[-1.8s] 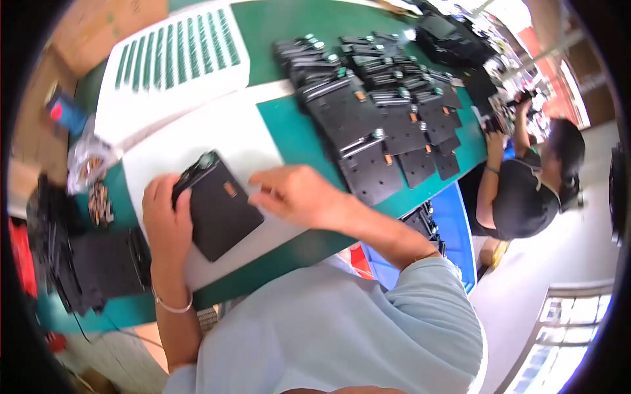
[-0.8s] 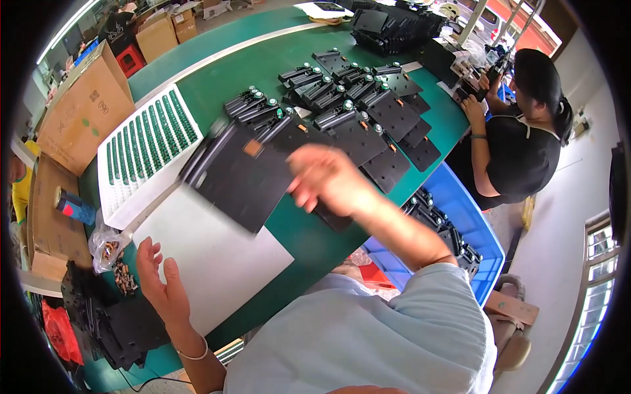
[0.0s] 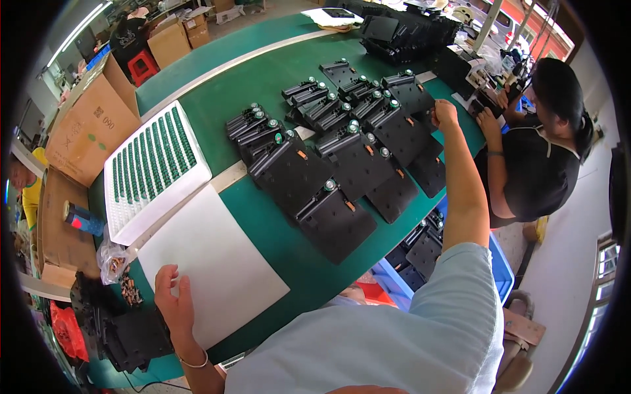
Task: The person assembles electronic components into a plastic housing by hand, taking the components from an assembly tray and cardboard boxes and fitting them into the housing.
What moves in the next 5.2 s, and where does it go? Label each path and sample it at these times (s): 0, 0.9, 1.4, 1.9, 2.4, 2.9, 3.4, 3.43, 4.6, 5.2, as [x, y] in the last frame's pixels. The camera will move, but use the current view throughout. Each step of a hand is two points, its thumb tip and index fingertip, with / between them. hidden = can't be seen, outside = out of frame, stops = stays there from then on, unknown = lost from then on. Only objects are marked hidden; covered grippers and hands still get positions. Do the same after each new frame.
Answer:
black plastic housing plate: [141, 334] [141, 334] [143, 337] [160, 350] [143, 255] [193, 278] [204, 296] [201, 294] [210, 284] [211, 293]
left hand: [183, 280]/[175, 269] [210, 260]/[200, 256] [220, 253]/[214, 252] [217, 255]/[211, 255] [194, 260]/[190, 250] [176, 270]/[166, 253] [174, 276]/[173, 246] [177, 276]/[173, 246] [199, 271]/[184, 261] [197, 253]/[187, 245]
right hand: [434, 98]/[430, 100] [190, 236]/[182, 230] [181, 340]/[137, 318] [193, 361]/[146, 340] [135, 211]/[136, 225] [205, 205]/[196, 265] [192, 261]/[180, 257] [191, 263]/[178, 257] [207, 218]/[207, 217] [152, 275]/[149, 271]

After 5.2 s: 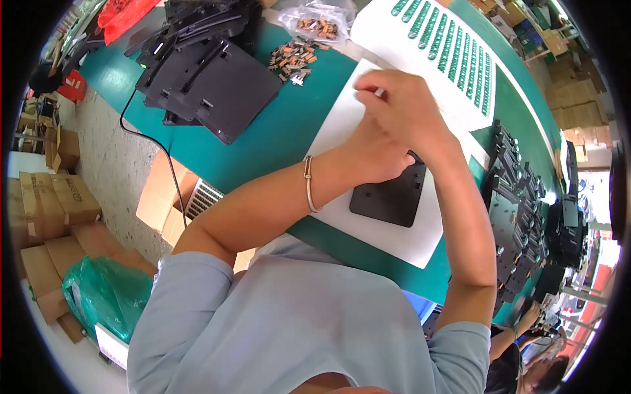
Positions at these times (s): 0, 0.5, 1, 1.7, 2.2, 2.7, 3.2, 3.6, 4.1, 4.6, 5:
small copper-colored slide switch: hidden hidden hidden [320, 60] [439, 135] [440, 137] [440, 138] [433, 136] [430, 137] [434, 137] [432, 151]
left hand: [419, 151]/[422, 136] [414, 147]/[418, 139] [411, 149]/[424, 136] [415, 153]/[430, 136] [401, 160]/[408, 144] [399, 158]/[406, 138] stops
right hand: [363, 96]/[362, 88] [310, 89]/[302, 81] [317, 88]/[304, 82] [333, 63]/[321, 57] [445, 136]/[438, 134] [438, 142]/[440, 133] [440, 142]/[442, 137] [432, 144]/[438, 146] [432, 143]/[431, 130] [435, 140]/[436, 133] [429, 159]/[433, 151]

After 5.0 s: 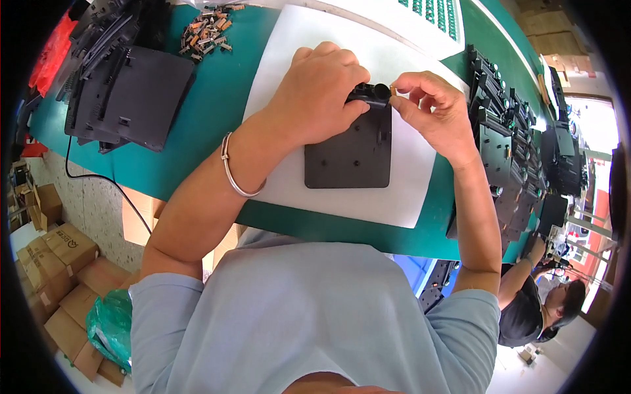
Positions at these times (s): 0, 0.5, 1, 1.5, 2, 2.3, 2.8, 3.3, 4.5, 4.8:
small copper-colored slide switch: [393, 92] [383, 133] [380, 135] [383, 135] [383, 135] [385, 134] [379, 133] [378, 132] hidden hidden
right hand: [394, 101]/[395, 91] [386, 146]/[385, 130] [388, 142]/[389, 129] [394, 135]/[399, 112] [408, 118]/[403, 107] [390, 143]/[388, 124] [386, 146]/[392, 126] [381, 142]/[386, 127] [387, 135]/[391, 129] [396, 140]/[401, 133]

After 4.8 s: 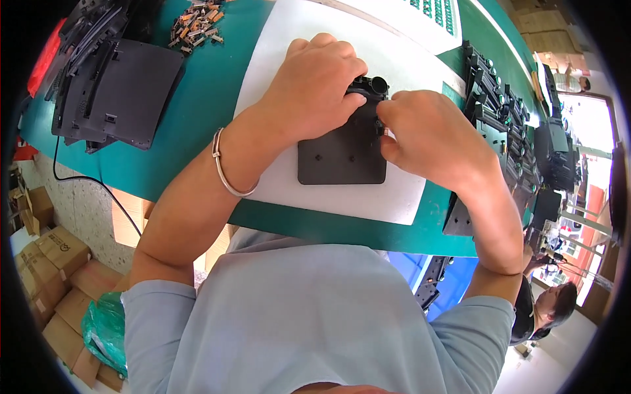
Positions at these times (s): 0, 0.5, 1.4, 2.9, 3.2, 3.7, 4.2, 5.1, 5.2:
right hand: [394, 135]/[399, 128] [387, 135]/[389, 126] [384, 135]/[387, 121] outside outside outside outside [386, 61]/[385, 56] [385, 59]/[386, 52]

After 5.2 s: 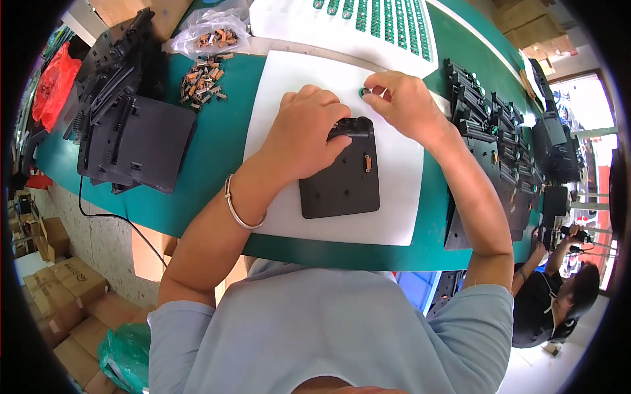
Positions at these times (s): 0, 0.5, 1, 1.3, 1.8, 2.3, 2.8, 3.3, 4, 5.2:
small round green circuit board: [364, 93] [370, 100] [361, 125] [363, 124] [361, 124] [361, 123] [358, 125] [355, 124] [355, 124] [366, 122]
right hand: [369, 97]/[370, 89] [376, 106]/[375, 96] [371, 128]/[365, 117] [373, 127]/[367, 115] [369, 130]/[369, 122] [371, 128]/[371, 121] [367, 126]/[361, 118] [365, 121]/[358, 118] [377, 113]/[367, 111] [384, 208]/[386, 193]

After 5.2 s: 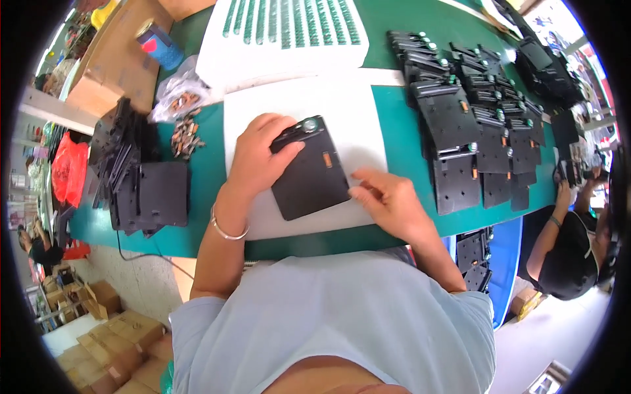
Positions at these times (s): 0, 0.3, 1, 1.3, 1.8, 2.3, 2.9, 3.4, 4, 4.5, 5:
black plastic housing plate: [307, 169] [291, 167] [456, 105] [537, 100] [535, 130] [526, 114] hidden hidden hidden hidden hidden
small copper-colored slide switch: [327, 160] [310, 152] [484, 94] [548, 104] hidden hidden hidden hidden hidden hidden hidden
small round green circuit board: [310, 125] [284, 120] [468, 55] hidden hidden hidden hidden hidden hidden hidden hidden
left hand: [294, 147]/[288, 126] [274, 142]/[268, 123] [254, 126]/[267, 116] [262, 123]/[266, 116] [277, 131]/[276, 123] [285, 132]/[282, 123] [295, 128]/[290, 122] [300, 122]/[298, 120] [302, 123]/[299, 122] [309, 120]/[306, 119] [306, 113]/[311, 106]
right hand: [352, 192]/[353, 178] [334, 193]/[332, 199] [498, 139]/[492, 137] [551, 126]/[547, 126] [542, 140]/[540, 146] [537, 136]/[535, 140] [501, 49]/[500, 48] [280, 116]/[275, 108] [339, 123]/[340, 115] [138, 123]/[141, 103] [116, 147]/[117, 85]

